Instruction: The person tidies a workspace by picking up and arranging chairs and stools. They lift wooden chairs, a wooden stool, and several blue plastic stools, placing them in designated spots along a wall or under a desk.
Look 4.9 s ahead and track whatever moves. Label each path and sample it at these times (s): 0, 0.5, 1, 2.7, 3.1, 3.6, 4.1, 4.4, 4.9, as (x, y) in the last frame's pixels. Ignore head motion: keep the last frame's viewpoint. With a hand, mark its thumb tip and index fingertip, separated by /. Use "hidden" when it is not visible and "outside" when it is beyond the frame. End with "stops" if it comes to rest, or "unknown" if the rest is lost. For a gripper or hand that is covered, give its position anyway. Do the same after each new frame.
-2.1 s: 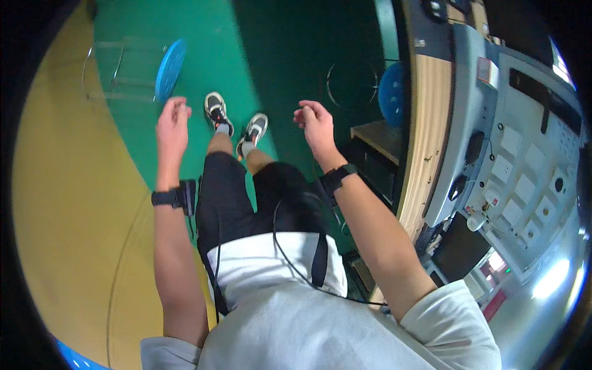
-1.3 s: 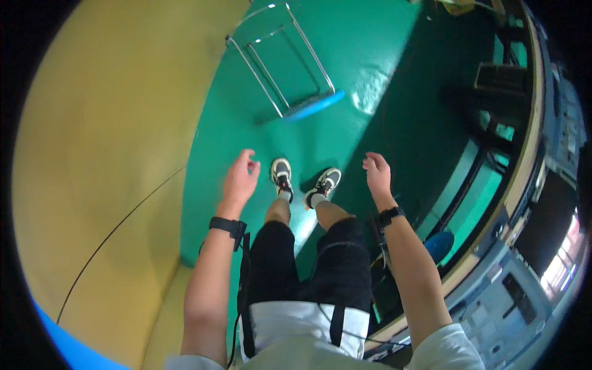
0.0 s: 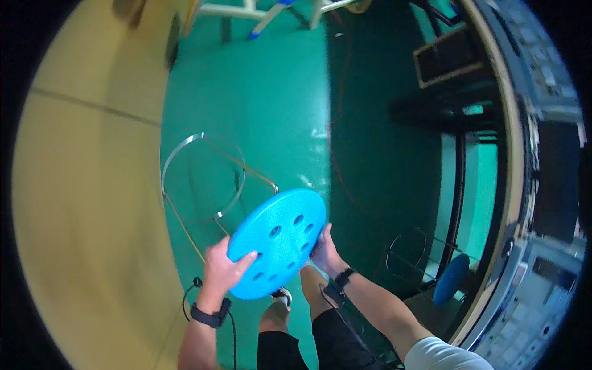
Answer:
blue round stool with metal legs: (276, 243) (410, 228) (446, 227) hidden (471, 206) stops
left hand: (251, 251)/(242, 243) (397, 208)/(388, 201) (450, 185)/(441, 181) (437, 151)/(431, 151) (465, 118)/(455, 115) (301, 13)/(298, 16) outside outside outside
right hand: (323, 226)/(305, 225) (407, 268)/(387, 254) (433, 259)/(429, 250) (419, 265)/(422, 262) (446, 275)/(441, 272) (465, 177)/(462, 170) outside unknown

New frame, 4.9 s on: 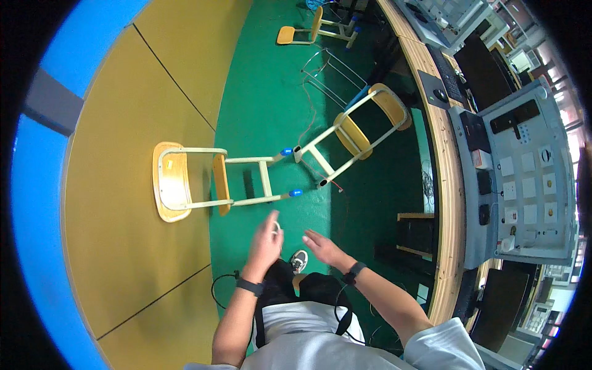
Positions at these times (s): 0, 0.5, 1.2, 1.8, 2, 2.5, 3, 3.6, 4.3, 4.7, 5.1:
wooden chair with blue foot caps: (220, 182) (223, 183) (219, 185) (223, 178) (228, 184) (245, 214) (229, 211) (229, 197) (224, 215) (207, 220) (213, 218)
left hand: (284, 233)/(278, 214) (165, 204)/(159, 211) (166, 205)/(164, 203) (217, 170)/(210, 167) (225, 164)/(226, 169) (235, 202)/(226, 203) (206, 247)/(182, 235) (214, 219)/(202, 209) (184, 250)/(173, 243) (158, 250)/(154, 251) (156, 243)/(150, 245)
right hand: (299, 238)/(299, 226) (332, 199)/(333, 202) (298, 140)/(300, 141) (194, 162)/(211, 142) (210, 157)/(220, 148) (230, 190)/(226, 177) (215, 217)/(206, 218) (231, 163)/(215, 164) (181, 190)/(178, 188) (147, 195)/(144, 193) (232, 163)/(233, 161)

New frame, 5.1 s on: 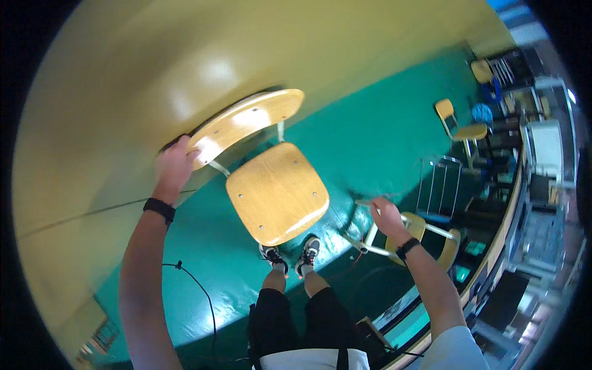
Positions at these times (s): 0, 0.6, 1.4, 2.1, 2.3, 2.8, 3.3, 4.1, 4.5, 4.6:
wooden chair with uncapped white metal feet: (410, 231) (410, 231) (410, 231) (410, 231) (410, 231) (410, 231) (405, 242) (414, 245) stops
thin red cable: (421, 201) (421, 201) (371, 230) (421, 166) stops
left hand: (204, 149)/(195, 142) (311, 221)/(306, 208) (372, 217)/(367, 220) (331, 220)/(327, 210) (349, 245)/(350, 237) (393, 235)/(392, 232) (403, 244)/(402, 241) (407, 256)/(405, 253) (430, 287)/(422, 274) (433, 291)/(423, 275)
right hand: (367, 198)/(368, 197) (362, 297)/(361, 297) (343, 263)/(340, 262) (341, 280)/(340, 277) (359, 302)/(357, 302) (423, 285)/(429, 285) (443, 258)/(452, 259) (458, 259)/(452, 265) (454, 254)/(454, 253) (452, 253)/(455, 248)

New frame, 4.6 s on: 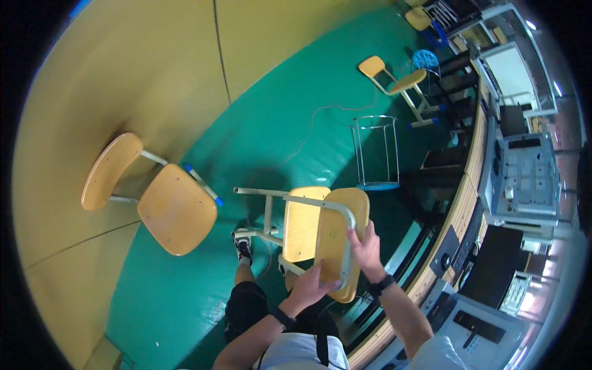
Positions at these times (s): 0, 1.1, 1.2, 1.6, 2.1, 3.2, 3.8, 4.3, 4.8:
wooden chair with uncapped white metal feet: (305, 224) (291, 228) (289, 220) (294, 196) (272, 150) (309, 118) (271, 117) (263, 140) (251, 129)
left hand: (337, 280)/(323, 260) (312, 282)/(302, 265) (305, 274)/(297, 253) (289, 225)/(288, 197) (278, 145)/(275, 115) (307, 83)/(304, 65) (241, 86)/(244, 65) (214, 116)/(214, 95) (181, 99)/(177, 88)
right hand: (351, 226)/(364, 216) (342, 212)/(328, 211) (349, 203)/(334, 198) (363, 157)/(342, 145) (357, 105)/(335, 88) (360, 49)/(341, 39) (303, 48)/(290, 41) (266, 66)/(259, 65) (229, 50)/(230, 43)

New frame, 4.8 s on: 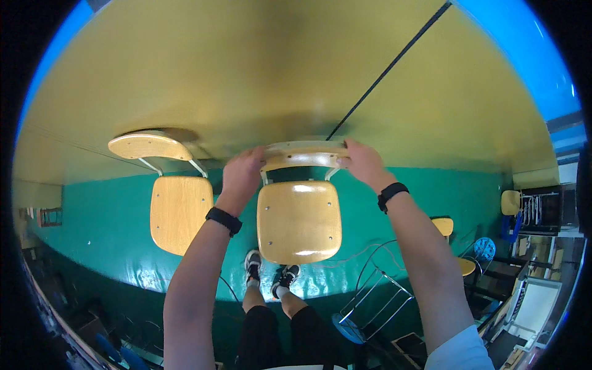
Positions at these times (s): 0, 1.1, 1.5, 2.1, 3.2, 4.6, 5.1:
left hand: (259, 167)/(264, 152) (255, 157)/(252, 133) (370, 260)/(382, 241) (405, 340)/(413, 338) (369, 341)/(371, 338) outside (395, 336)/(397, 335)
right hand: (342, 157)/(350, 149) (394, 205)/(397, 198) (357, 346)/(358, 344) (333, 357)/(334, 357) (322, 340)/(321, 330) outside (324, 357)/(322, 353)

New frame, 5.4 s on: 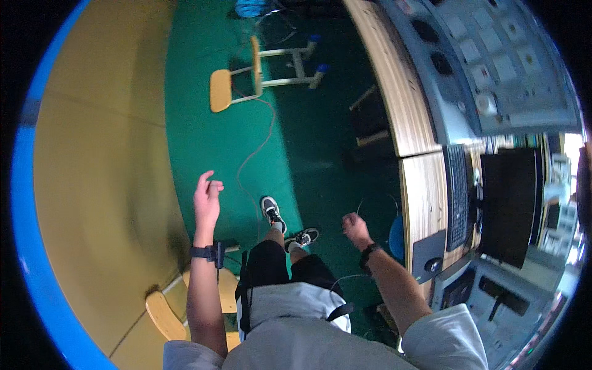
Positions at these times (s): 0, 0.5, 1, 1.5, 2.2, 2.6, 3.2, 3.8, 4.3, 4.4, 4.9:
thin red cable: (254, 153) (254, 153) (254, 153) (254, 153) (254, 153) (239, 86) (244, 61) (248, 45) (263, 41) (270, 34) outside
wooden chair with blue foot caps: (256, 67) (256, 67) (256, 67) (256, 67) (256, 67) (255, 67) (251, 47) (258, 25) (281, 8) (289, 6) outside
left hand: (212, 184)/(212, 174) (182, 176)/(180, 168) (154, 126)/(151, 123) (164, 99)/(163, 98) (213, 108)/(212, 111) (220, 109)/(219, 109) (212, 98)/(214, 100) (219, 80)/(220, 81) (243, 61)/(247, 61) (253, 51)/(256, 53) (279, 35)/(279, 38)
right hand: (340, 220)/(340, 221) (301, 139)/(304, 142) (270, 88)/(274, 94) (249, 75)/(253, 79) (245, 103)/(251, 96) (240, 98)/(243, 101) (242, 73)/(245, 76) (254, 57)/(257, 59) (273, 46)/(278, 50) (279, 39)/(284, 43) outside

